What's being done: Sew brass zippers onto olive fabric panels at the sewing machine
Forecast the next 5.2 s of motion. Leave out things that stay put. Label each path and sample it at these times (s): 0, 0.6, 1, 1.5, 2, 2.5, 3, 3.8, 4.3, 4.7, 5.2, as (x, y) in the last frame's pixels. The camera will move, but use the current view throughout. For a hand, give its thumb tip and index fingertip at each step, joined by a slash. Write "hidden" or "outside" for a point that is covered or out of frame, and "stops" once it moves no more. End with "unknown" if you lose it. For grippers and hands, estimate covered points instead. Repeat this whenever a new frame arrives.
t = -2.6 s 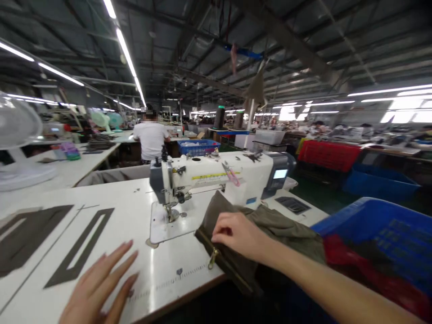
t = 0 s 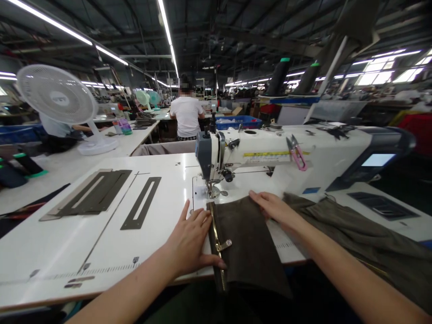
olive fabric panel with brass zipper: (244, 243) (242, 224) (239, 223) (236, 223) (240, 227) (237, 221) (240, 221) (239, 220) (246, 229) (248, 229) (249, 225)
slotted olive fabric strip: (142, 202) (142, 202) (142, 202) (142, 202) (142, 202) (142, 202) (156, 220) (180, 241) (207, 233) (214, 240) (210, 243)
left hand: (230, 272)/(216, 217) (226, 251)/(214, 201) (227, 252)/(214, 202) (227, 256)/(213, 201) (224, 258)/(211, 202) (228, 267)/(232, 237) (154, 260)/(154, 227) (167, 256)/(177, 232) (193, 216)/(203, 208) (204, 220)/(211, 215) (209, 217)/(211, 212)
right hand: (248, 192)/(252, 201) (247, 198)/(249, 186) (251, 204)/(244, 195) (236, 243)/(237, 215) (233, 204)/(234, 189) (227, 214)/(220, 200) (216, 221)/(210, 207) (219, 211)/(210, 202) (222, 224)/(212, 209) (223, 223)/(211, 207) (216, 221)/(209, 201)

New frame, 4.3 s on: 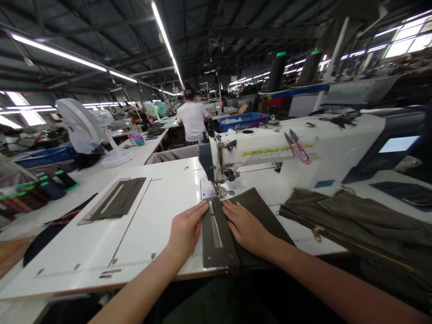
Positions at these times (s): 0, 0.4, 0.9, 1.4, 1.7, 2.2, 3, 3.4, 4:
olive fabric panel with brass zipper: (254, 227) (255, 227) (256, 222) (258, 218) (259, 216) (254, 224) (250, 206) stops
slotted olive fabric strip: (217, 232) (224, 239) (219, 242) (212, 239) (215, 241) (224, 240) (227, 224) (229, 225) (230, 226)
left hand: (200, 216)/(209, 208) (212, 219)/(219, 214) (215, 216)/(218, 212) (213, 217)/(219, 209) (214, 217)/(220, 210) (210, 219)/(221, 212) (215, 203)/(222, 198) (218, 203)/(224, 198) (219, 201)/(224, 199)
right hand: (229, 222)/(219, 209) (230, 221)/(218, 207) (223, 220)/(215, 201) (223, 222)/(218, 199) (226, 216)/(220, 199) (228, 225)/(217, 206) (230, 210)/(218, 198) (232, 212)/(221, 199) (234, 211)/(222, 198)

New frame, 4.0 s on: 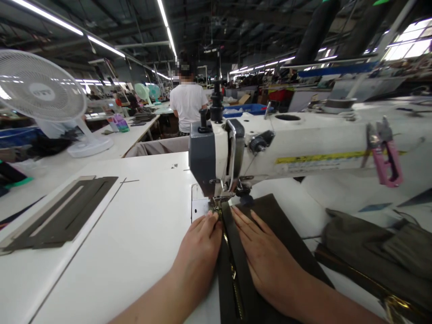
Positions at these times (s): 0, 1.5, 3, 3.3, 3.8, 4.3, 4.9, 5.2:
olive fabric panel with brass zipper: (271, 245) (273, 245) (269, 241) (267, 236) (261, 219) (260, 215) (261, 213) (254, 211)
slotted olive fabric strip: (232, 263) (229, 261) (230, 239) (230, 233) (227, 216) (224, 219) (222, 213) (223, 219)
left hand: (219, 232)/(226, 225) (218, 233)/(226, 225) (215, 254)/(228, 245) (214, 245)/(225, 240) (211, 224)/(220, 222) (210, 226)/(221, 220) (223, 256)/(223, 247) (225, 251)/(223, 256)
right hand: (241, 245)/(222, 221) (238, 247)/(220, 221) (238, 297)/(220, 285) (240, 290)/(221, 284) (229, 255)/(218, 255) (226, 240)/(222, 230) (226, 212)/(225, 217) (227, 211)/(225, 215)

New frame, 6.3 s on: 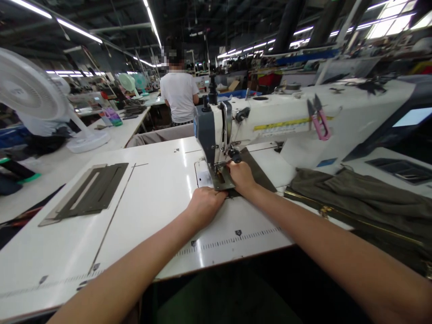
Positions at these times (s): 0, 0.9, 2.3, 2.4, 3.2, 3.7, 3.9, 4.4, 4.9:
olive fabric panel with brass zipper: (250, 173) (249, 171) (250, 171) (250, 170) (248, 172) (248, 170) (247, 170) (245, 165) (244, 165)
left hand: (221, 198)/(225, 197) (221, 196)/(225, 198) (222, 197)/(225, 195) (224, 198)/(227, 198) (225, 201)/(228, 197) (222, 197)/(227, 196) (221, 193)/(225, 193) (218, 182)/(221, 184) (215, 181)/(218, 183)
right hand: (228, 170)/(226, 171) (224, 166)/(225, 169) (233, 206)/(225, 199) (234, 207)/(227, 202) (233, 198)/(226, 188) (232, 195)/(225, 187) (231, 192)/(222, 185) (227, 181)/(218, 176) (224, 176)/(217, 175)

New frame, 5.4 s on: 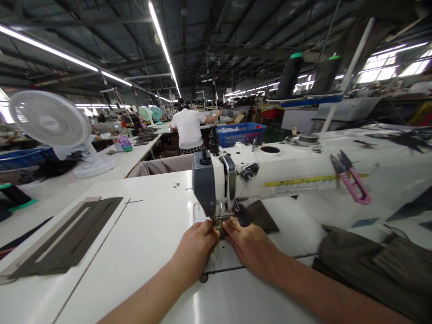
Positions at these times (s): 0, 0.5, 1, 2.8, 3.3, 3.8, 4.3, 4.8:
olive fabric panel with brass zipper: (255, 218) (255, 217) (275, 250) (270, 241) (270, 251) (271, 271) (269, 275) (269, 274)
slotted olive fabric strip: (221, 229) (221, 228) (247, 223) (257, 253) (244, 226) (246, 229) (256, 224) (260, 222)
left hand: (217, 236)/(219, 239) (215, 234)/(216, 239) (246, 305)/(256, 275) (260, 304)/(258, 291) (270, 295)/(283, 271) (214, 245)/(218, 240) (213, 238)/(219, 235) (219, 243)/(221, 241)
right hand: (229, 232)/(222, 231) (227, 232)/(221, 228) (254, 300)/(243, 295) unknown

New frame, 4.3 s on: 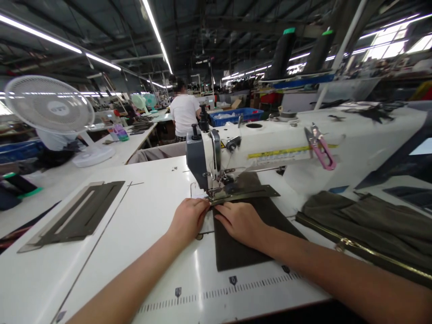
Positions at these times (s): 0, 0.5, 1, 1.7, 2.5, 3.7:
olive fabric panel with brass zipper: (251, 232) (252, 231) (249, 226) (250, 222) (246, 222) (225, 245)
slotted olive fabric strip: (243, 195) (246, 193) (245, 192) (245, 189) (245, 191) (209, 207)
right hand: (217, 214)/(215, 210) (220, 214)/(216, 202) (220, 211)/(215, 201) (220, 210)/(214, 201) (224, 208)/(215, 198) (280, 250)/(257, 245)

